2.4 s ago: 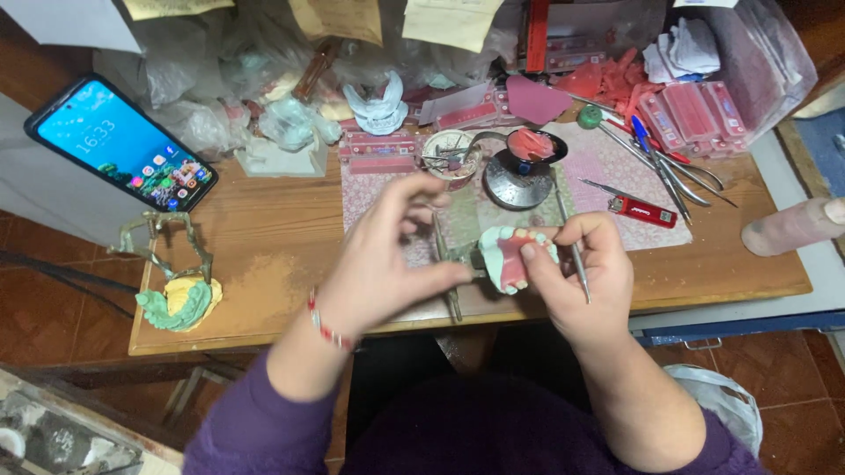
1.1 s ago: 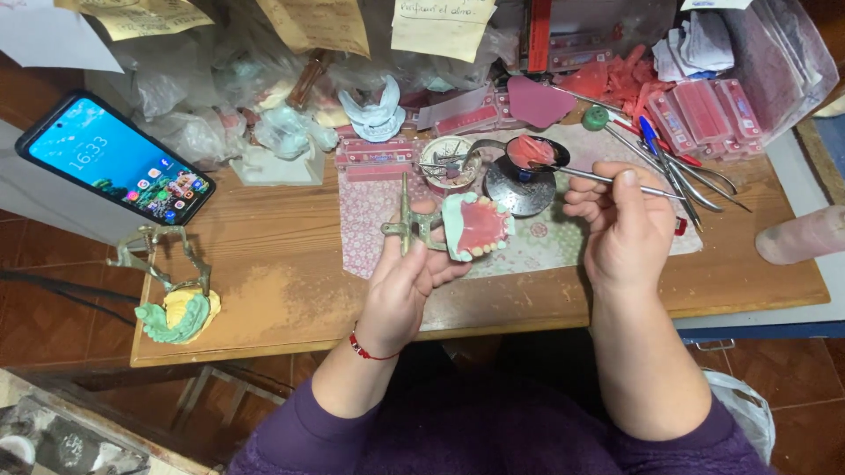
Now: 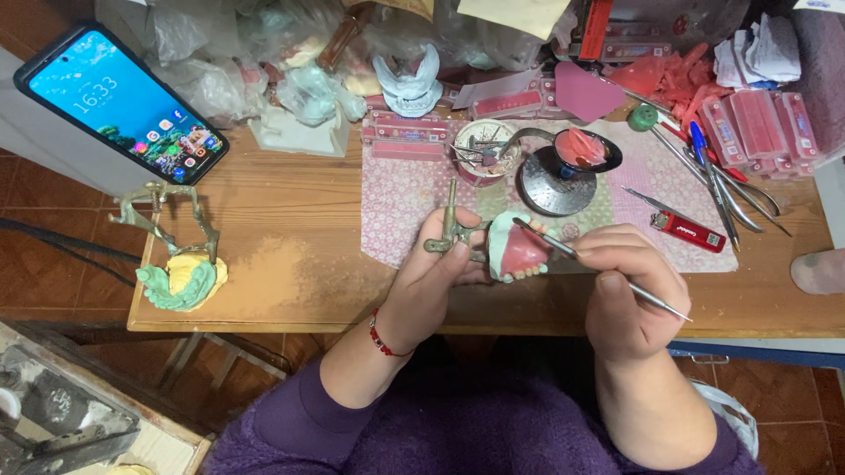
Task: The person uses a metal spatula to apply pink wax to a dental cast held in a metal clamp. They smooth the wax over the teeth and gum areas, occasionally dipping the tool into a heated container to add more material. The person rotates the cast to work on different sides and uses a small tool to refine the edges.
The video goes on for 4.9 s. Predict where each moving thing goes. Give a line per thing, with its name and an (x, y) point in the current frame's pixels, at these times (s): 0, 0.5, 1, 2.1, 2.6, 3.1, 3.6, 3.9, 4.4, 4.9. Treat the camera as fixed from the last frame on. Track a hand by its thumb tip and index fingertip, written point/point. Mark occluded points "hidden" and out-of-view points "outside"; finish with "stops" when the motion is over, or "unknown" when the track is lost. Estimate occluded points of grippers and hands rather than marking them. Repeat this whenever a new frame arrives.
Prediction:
dental cast with pink wax in metal clamp: (500, 247) (502, 245) (502, 246) (504, 263) (505, 264) (506, 263) (504, 242) (509, 234) (519, 240) (520, 242)
metal wax spatula: (601, 270) (611, 275) (635, 268) (638, 237) (647, 242) (649, 248) (695, 188) (672, 182) (653, 228) (622, 261)
left hand: (465, 245)/(478, 221) (464, 246)/(477, 220) (462, 247)/(479, 218) (452, 248)/(481, 230) (454, 250)/(483, 233) (453, 248)/(482, 231) (446, 251)/(476, 213) (451, 245)/(474, 202) (475, 266)/(489, 231) (478, 267)/(491, 233)
right hand: (603, 273)/(587, 259) (602, 280)/(595, 268) (619, 263)/(616, 259) (652, 233)/(632, 229) (651, 247)/(643, 233) (655, 254)/(647, 240) (713, 180)/(691, 171) (703, 172)/(667, 169) (684, 221)/(650, 216) (621, 262)/(602, 251)

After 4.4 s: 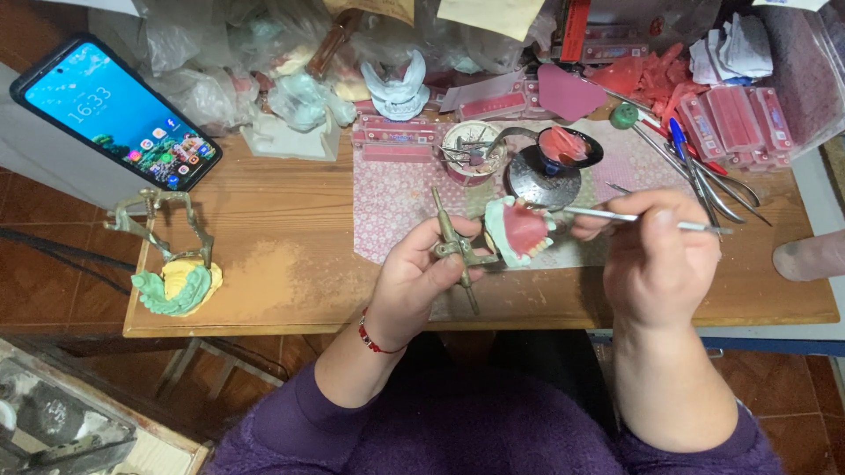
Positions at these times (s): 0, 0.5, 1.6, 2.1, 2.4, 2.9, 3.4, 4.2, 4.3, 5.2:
dental cast with pink wax in metal clamp: (503, 235) (504, 237) (501, 236) (499, 230) (499, 231) (501, 234) (502, 232) (494, 221) stops
metal wax spatula: (631, 219) (602, 252) (595, 258) (649, 174) (624, 212) (594, 245) (593, 267) (656, 180) (644, 174) (588, 262)
left hand: (462, 261)/(474, 228) (464, 263)/(477, 230) (455, 254)/(473, 227) (451, 248)/(466, 224) (451, 247)/(467, 225) (449, 242)/(467, 226) (469, 270)/(476, 231) (481, 280)/(478, 237) (480, 277)/(475, 235) (493, 274)/(485, 237)
right hand: (659, 211)/(628, 207) (601, 252)/(583, 243) (577, 259)/(568, 246) (673, 160)/(641, 161) (640, 206)/(612, 199) (594, 246)/(569, 235) (581, 270)/(570, 260) (671, 168)/(647, 165) (669, 164)/(638, 164) (584, 263)/(565, 251)

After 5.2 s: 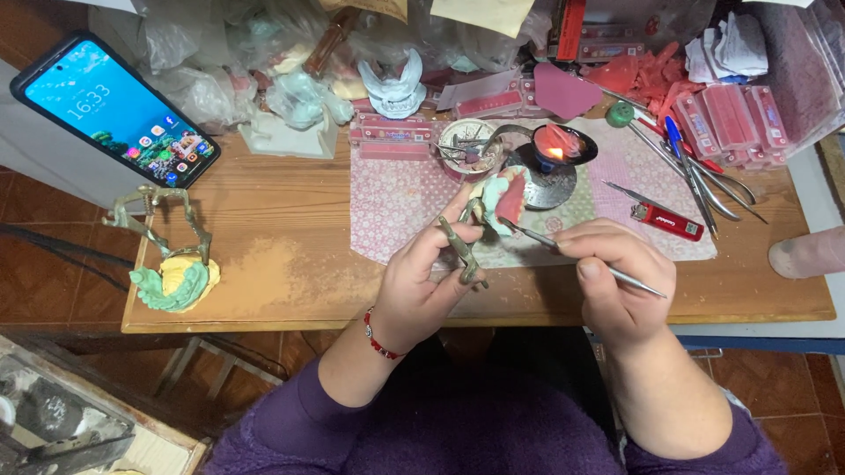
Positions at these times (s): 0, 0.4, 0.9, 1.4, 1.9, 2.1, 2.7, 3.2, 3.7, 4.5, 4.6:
dental cast with pink wax in metal clamp: (491, 211) (488, 209) (490, 208) (491, 220) (491, 224) (488, 224) (496, 245) stops
metal wax spatula: (584, 259) (591, 274) (586, 264) (577, 249) (651, 181) (643, 181) (592, 241) (594, 243) (601, 244) (626, 236) (654, 202)
left hand: (489, 270)/(481, 233) (488, 268)/(478, 230) (474, 263)/(463, 215) (450, 246)/(456, 215) (438, 242)/(453, 214) (435, 239)/(452, 213) (428, 235)/(459, 228) (427, 235)/(458, 228) (422, 232)/(459, 227) (423, 232)/(455, 222) (421, 231)/(453, 220)
right hand: (580, 260)/(562, 248) (588, 278)/(567, 264) (587, 275)/(564, 257) (579, 259)/(553, 238) (668, 173)/(642, 167) (660, 171)/(636, 168) (606, 241)/(578, 235) (609, 245)/(577, 239) (618, 246)/(583, 239) (632, 234)/(611, 228) (666, 204)/(646, 193)

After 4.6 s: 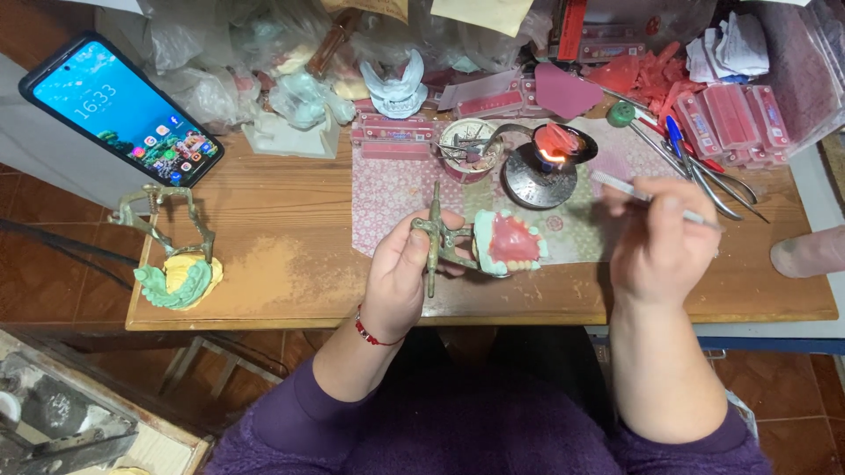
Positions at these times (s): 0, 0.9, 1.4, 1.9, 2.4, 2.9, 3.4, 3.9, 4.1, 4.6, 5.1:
dental cast with pink wax in metal clamp: (491, 243) (489, 245) (489, 246) (491, 247) (493, 246) (498, 241) (499, 241) (500, 238) (499, 237) (500, 233) (496, 221)
metal wax spatula: (654, 199) (589, 239) (597, 243) (587, 247) (583, 255) (591, 258) (593, 253) (583, 274) (579, 270) (585, 279) (639, 185)
left hand: (422, 230)/(454, 218) (412, 226)/(452, 218) (409, 225)/(452, 218) (414, 228)/(454, 221) (420, 231)/(458, 221) (435, 241)/(466, 216) (443, 246)/(470, 217) (445, 248)/(467, 219) (446, 246)/(468, 216) (448, 254)/(467, 217) (457, 257)/(461, 212)
right hand: (665, 201)/(646, 191) (611, 240)/(581, 236) (619, 243)/(589, 240) (606, 253)/(576, 244) (601, 264)/(571, 255) (610, 268)/(577, 256) (607, 264)/(581, 252) (582, 288)/(563, 273) (577, 284)/(559, 265) (581, 294)/(560, 268) (654, 181)/(640, 178)

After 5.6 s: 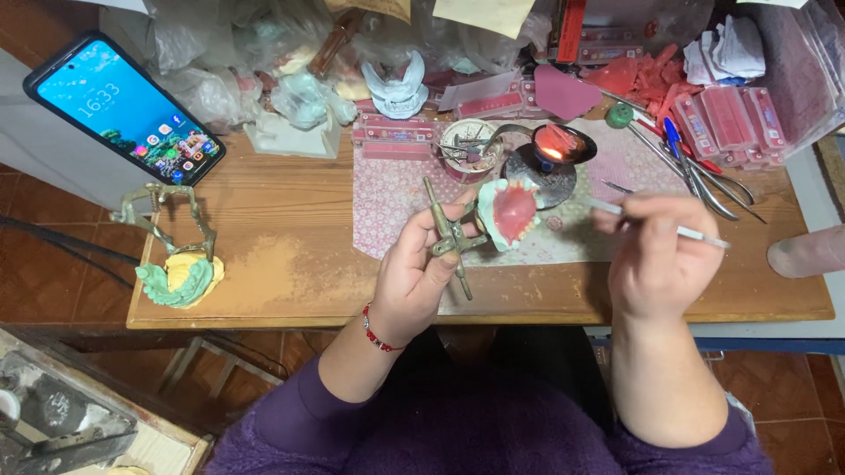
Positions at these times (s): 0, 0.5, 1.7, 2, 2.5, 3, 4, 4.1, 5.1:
dental cast with pink wax in metal clamp: (495, 219) (499, 221) (499, 213) (498, 212) (496, 213) (490, 210) (473, 202) (469, 202) (470, 243)
metal wax spatula: (651, 223) (573, 264) (585, 289) (579, 287) (592, 283) (641, 265) (633, 189) (631, 186) (706, 243)
round metal alcohol burner: (540, 178) (540, 178) (540, 178) (540, 178) (540, 178) (540, 178) (550, 178) (550, 181) (541, 207)
left hand: (458, 256)/(461, 210) (460, 261)/(466, 214) (468, 262)/(466, 213) (468, 262)/(466, 213) (455, 252)/(460, 210) (451, 249)/(450, 203) (417, 228)/(428, 191) (414, 226)/(425, 190) (412, 242)/(422, 228)
right hand: (660, 214)/(634, 211) (566, 277)/(553, 255) (581, 306)/(561, 281) (577, 304)/(557, 282) (602, 304)/(572, 277) (643, 273)/(625, 251) (660, 143)/(641, 170) (657, 141)/(636, 167) (716, 278)/(694, 215)

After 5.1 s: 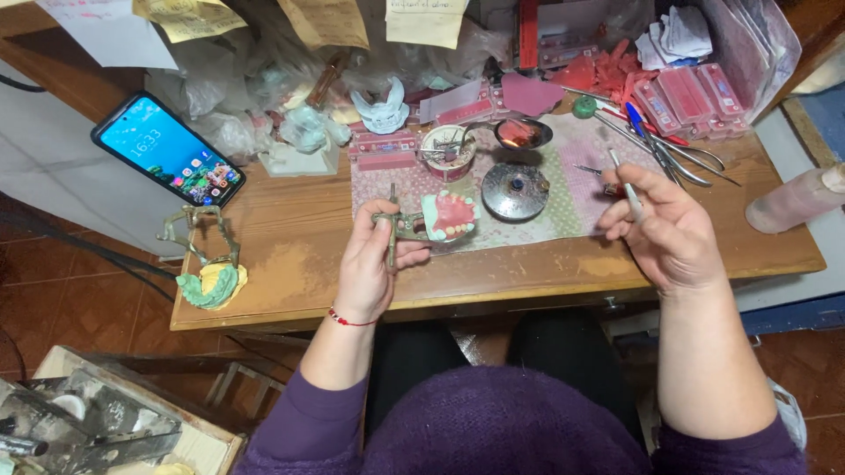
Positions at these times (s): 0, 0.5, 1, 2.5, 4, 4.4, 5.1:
metal wax spatula: (627, 189) (585, 212) stops
left hand: (384, 219)/(393, 208) (393, 230)/(399, 222) (384, 238)/(396, 225) (408, 257)/(393, 229) (416, 187)/(401, 150) (451, 174)/(460, 102) (454, 171)/(455, 97)
right hand: (645, 219)/(624, 170) (594, 224)/(582, 212) (584, 217)/(583, 200) (530, 235)/(529, 230) (543, 233)/(538, 231) (547, 234)/(542, 233) (543, 237)/(546, 232)

